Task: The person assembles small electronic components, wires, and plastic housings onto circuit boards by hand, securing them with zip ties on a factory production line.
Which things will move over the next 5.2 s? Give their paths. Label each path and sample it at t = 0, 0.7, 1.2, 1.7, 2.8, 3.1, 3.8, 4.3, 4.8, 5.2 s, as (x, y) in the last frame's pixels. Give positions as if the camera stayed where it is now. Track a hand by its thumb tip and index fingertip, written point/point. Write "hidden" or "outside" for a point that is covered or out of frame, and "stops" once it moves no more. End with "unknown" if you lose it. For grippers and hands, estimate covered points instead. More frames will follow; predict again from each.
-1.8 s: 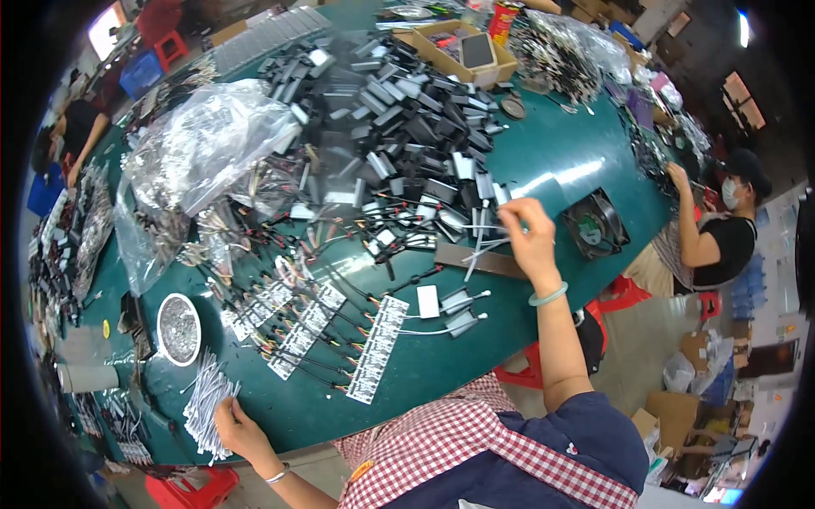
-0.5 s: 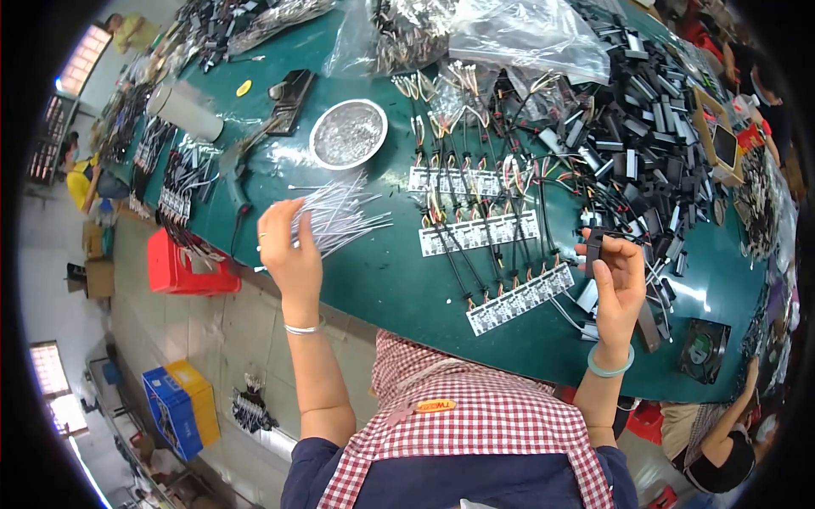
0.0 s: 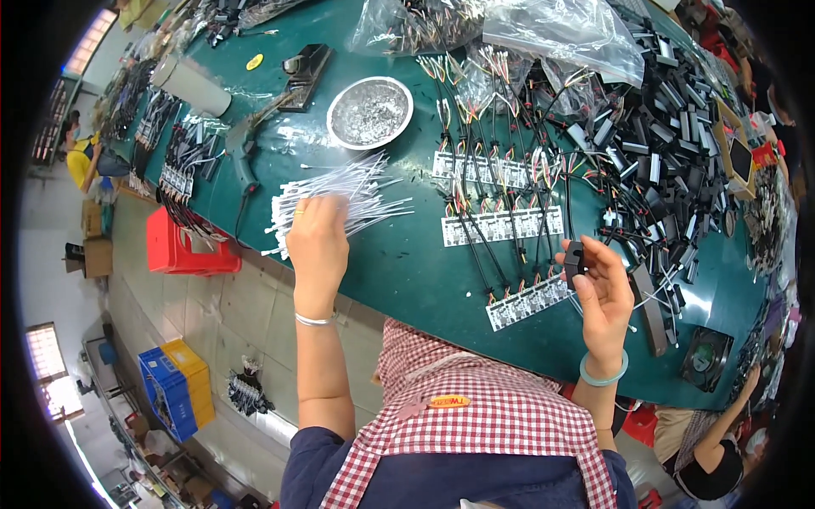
black plastic housing: (574, 258) (540, 264) (552, 272) (550, 276) (524, 285) (522, 266) (679, 299) hidden hidden hidden
white cable with connector: hidden (453, 246) (505, 280) (522, 280) (520, 278) (516, 263) (674, 297) hidden hidden hidden
black plastic housing: hidden hidden hidden hidden hidden hidden (691, 268) (691, 268) (728, 269) (566, 246)
left hand: (345, 210)/(345, 207) (417, 268)/(433, 248) (476, 288)/(496, 266) (501, 289)/(518, 271) (506, 289)/(505, 283) (508, 281)/(505, 276) (395, 231)/(394, 213) (340, 208)/(334, 206) (365, 198)/(360, 193) (378, 185)/(375, 178)
right hand: (576, 275)/(584, 238) (540, 284)/(545, 247) (554, 271)/(555, 240) (565, 254)/(559, 251) (540, 274)/(534, 256) (527, 281)/(541, 263) (687, 307)/(691, 304) (690, 271)/(698, 269) (722, 276)/(735, 266) (577, 261)/(589, 216)

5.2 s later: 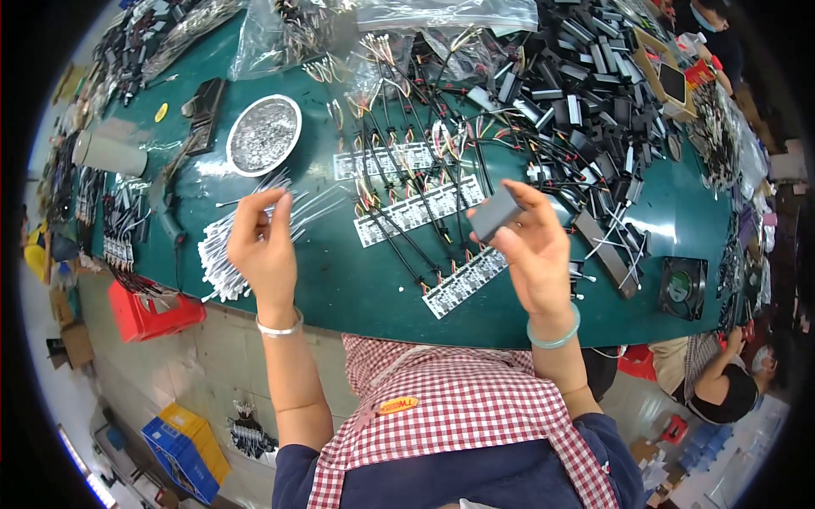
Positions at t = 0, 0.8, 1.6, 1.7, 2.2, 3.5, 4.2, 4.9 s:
black plastic housing: (494, 214) (455, 229) (433, 234) (428, 226) (425, 234) (502, 262) (680, 247) hidden
white cable with connector: (303, 207) (425, 240) (425, 231) (420, 223) (446, 237) (527, 240) (693, 237) hidden
white cable with connector: (312, 216) (334, 226) (319, 222) (316, 225) (333, 231) (469, 261) (335, 233) (373, 199)
left hand: (286, 204)/(281, 198) (406, 244)/(412, 238) (411, 257)/(404, 237) (408, 253)/(401, 233) (401, 261)/(393, 241) (454, 278)/(442, 245) (279, 232)/(291, 217) (380, 248)/(402, 209)
right hand: (502, 228)/(507, 178) (459, 224)/(457, 213) (439, 228)/(442, 195) (450, 228)/(458, 200) (486, 227)/(484, 221) (558, 197)/(558, 196) (700, 230)/(703, 227) (635, 192)/(639, 188)

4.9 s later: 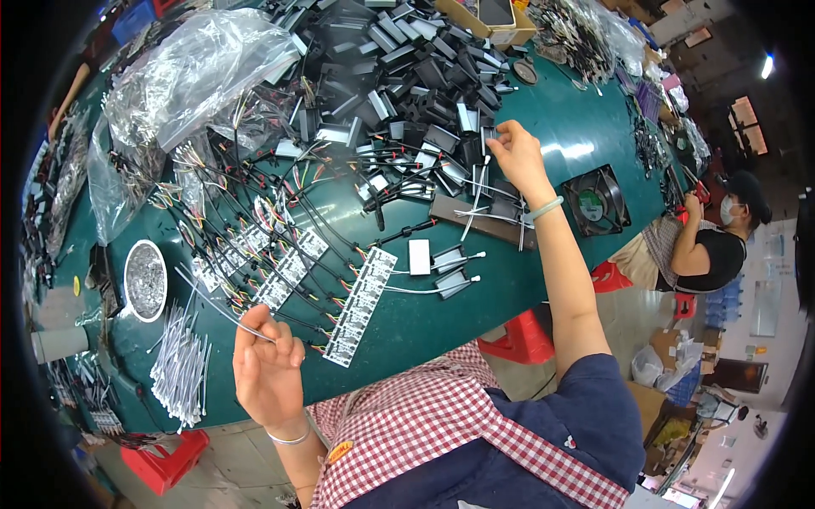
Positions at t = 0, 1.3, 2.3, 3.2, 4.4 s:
black plastic housing: (489, 140) (342, 311) (348, 333) (372, 331) hidden
white cable with connector: (224, 309) (328, 311) (342, 331) (388, 299) hidden
left hand: (248, 347)/(253, 302) (320, 334)/(320, 311) (335, 339)/(343, 333) (344, 334)/(350, 331) (203, 349)/(196, 346)
right hand: (495, 139)/(499, 132) (354, 332)/(334, 286) (365, 336)/(337, 319) (431, 257)/(430, 258) (515, 113)/(525, 102)

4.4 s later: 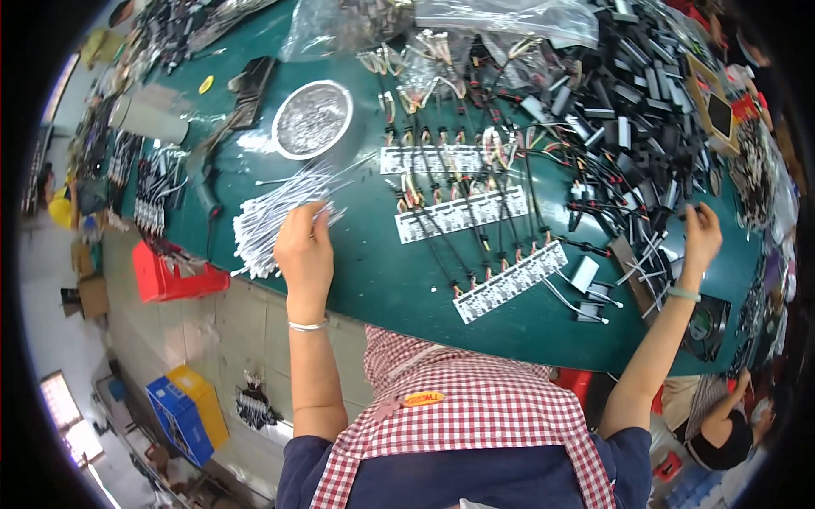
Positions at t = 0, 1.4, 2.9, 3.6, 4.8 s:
black plastic housing: (685, 210) (510, 255) (493, 242) (708, 246) hidden
white cable with connector: hidden (483, 256) (491, 239) (709, 259) hidden
left hand: (323, 213)/(320, 206) (469, 263)/(482, 246) (483, 260)/(475, 256) (369, 225)/(365, 206) (270, 210)/(273, 207)
right hand: (691, 208)/(702, 205) (507, 266)/(517, 220) (500, 257)/(509, 247) (718, 280)/(722, 277) (693, 240)/(697, 238)

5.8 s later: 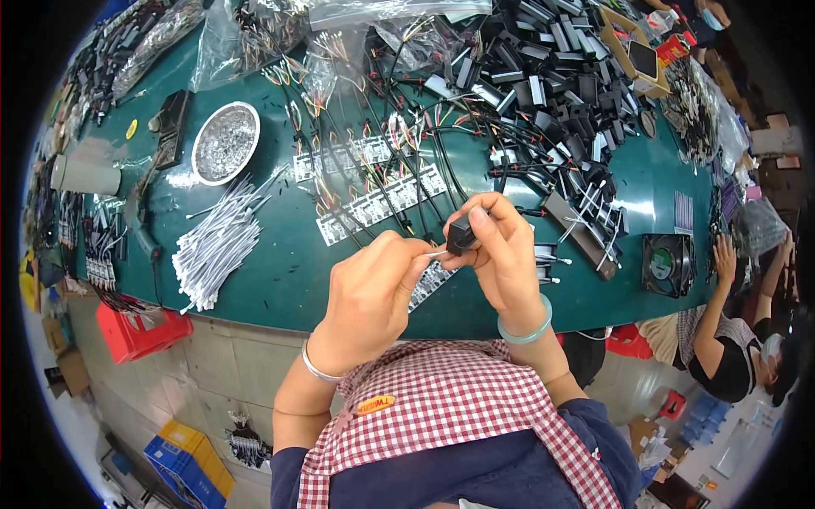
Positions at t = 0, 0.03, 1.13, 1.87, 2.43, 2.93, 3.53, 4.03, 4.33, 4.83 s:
black plastic housing: (462, 234) (462, 235) (473, 245) (439, 272) (429, 236) (669, 214) hidden hidden hidden hidden
white cable with connector: (434, 253) (436, 254) (440, 249) (434, 259) (432, 233) (666, 237) hidden hidden hidden hidden
black plastic housing: hidden hidden hidden hidden hidden hidden (622, 190) (607, 168) (504, 198) (480, 213)
white cable with connector: hidden hidden hidden hidden hidden hidden hidden (252, 274) (445, 223) (457, 228)
left hand: (423, 259)/(429, 251) (424, 260)/(428, 252) (427, 255)/(426, 253) (434, 269)/(430, 261) (416, 251)/(411, 247) (322, 244)/(318, 224) (241, 243)/(237, 242) (219, 262)/(227, 250) (428, 233)/(438, 222) (442, 239)/(445, 234)
right hand: (475, 209)/(464, 205) (475, 208)/(463, 208) (459, 231)/(477, 221) (444, 253)/(443, 231) (441, 249)/(446, 245) (662, 237)/(671, 236) (617, 190)/(625, 188) (619, 172)/(623, 164) (516, 190)/(516, 165) (489, 205)/(492, 180)

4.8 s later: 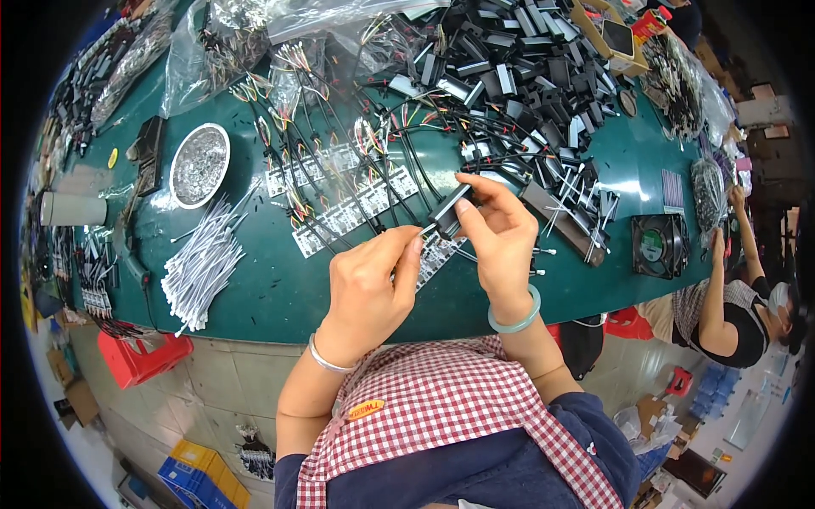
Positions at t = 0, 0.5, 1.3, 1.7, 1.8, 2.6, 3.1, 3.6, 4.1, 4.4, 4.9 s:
black plastic housing: (452, 211) (443, 223) (488, 227) (611, 204) (608, 201) hidden hidden hidden hidden hidden hidden
white cable with connector: (428, 229) (436, 215) (533, 221) (597, 204) (585, 200) hidden hidden hidden hidden hidden hidden
black plastic housing: hidden hidden hidden hidden hidden (581, 146) (570, 162) (451, 223) (439, 231) (435, 244) (409, 214)
white cable with connector: hidden hidden hidden hidden hidden (220, 269) (251, 196) (422, 224) (429, 223) (424, 237) (446, 213)
white cable with connector: hidden hidden hidden hidden hidden hidden hidden (298, 281) (304, 276) (303, 272) (372, 232)
left hand: (414, 242)/(416, 237) (418, 243)/(416, 241) (407, 250)/(404, 245) (233, 253)/(226, 238) (221, 257)/(213, 243) (160, 273)/(161, 269) (232, 229)/(234, 201) (408, 231)/(413, 221) (405, 238)/(408, 226) (413, 251)/(407, 237) (394, 233)/(385, 216)
right hand: (461, 202)/(461, 176) (448, 218)/(452, 185) (582, 215)/(588, 207) (601, 217)/(606, 211) (580, 220)/(585, 213) (577, 154)/(582, 146) (556, 181)/(569, 187) (456, 239)/(460, 212) (462, 238)/(455, 221) (451, 251)/(444, 233) (491, 210)/(491, 207)

